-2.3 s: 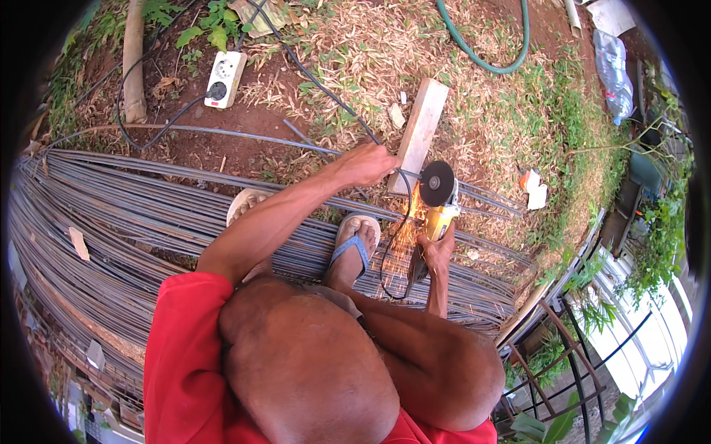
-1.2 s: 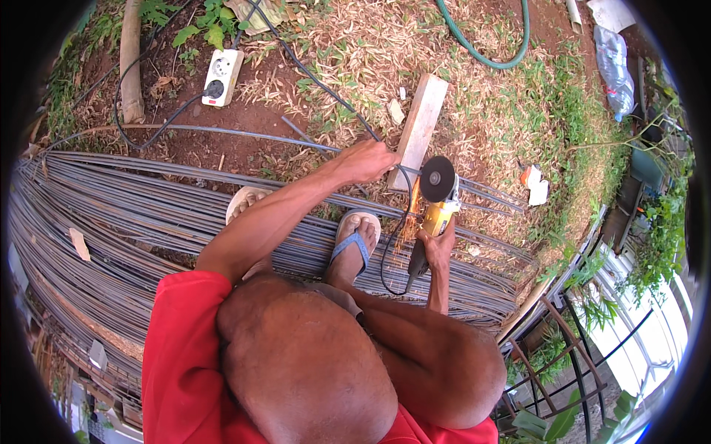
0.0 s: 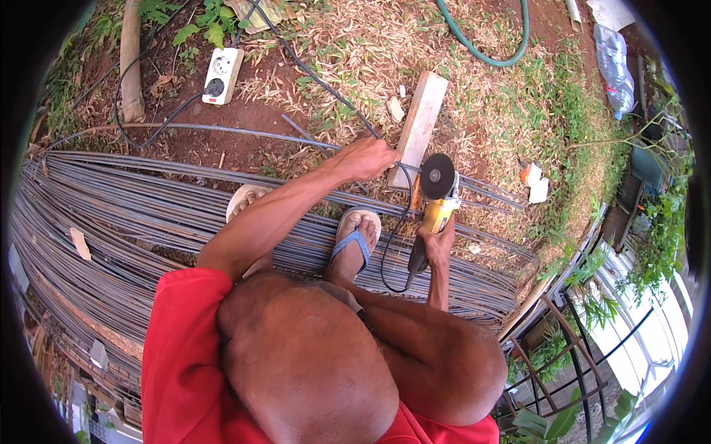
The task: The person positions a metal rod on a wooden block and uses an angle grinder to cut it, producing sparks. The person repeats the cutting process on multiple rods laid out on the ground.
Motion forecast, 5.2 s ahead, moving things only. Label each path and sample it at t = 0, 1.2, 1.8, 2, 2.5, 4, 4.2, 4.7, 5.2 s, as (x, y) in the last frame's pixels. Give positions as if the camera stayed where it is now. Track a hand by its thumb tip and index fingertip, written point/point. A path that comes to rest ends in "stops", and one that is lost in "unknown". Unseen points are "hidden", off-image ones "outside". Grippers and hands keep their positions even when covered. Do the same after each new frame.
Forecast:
yellow angle grinder: (438, 214) (438, 214) (438, 214) (441, 212) (439, 213) (444, 219) (441, 223) (454, 244) (457, 260)
long steel rebar rod: (294, 139) (294, 138) (294, 138) (295, 139) (294, 140) (292, 142) (295, 144) (310, 148) (306, 140)
left hand: (390, 163)/(387, 161) (389, 162)/(386, 161) (390, 163)/(387, 161) (390, 164)/(386, 163) (387, 165)/(385, 164) (388, 164)/(383, 162) (386, 165)/(380, 160) (255, 143)/(244, 137) (353, 154)/(353, 144)
right hand: (421, 227)/(437, 210) (422, 227)/(437, 209) (423, 227)/(438, 210) (423, 227)/(438, 210) (423, 229)/(438, 210) (426, 232)/(442, 213) (421, 235)/(439, 218) (438, 249)/(439, 239) (439, 265)/(443, 253)

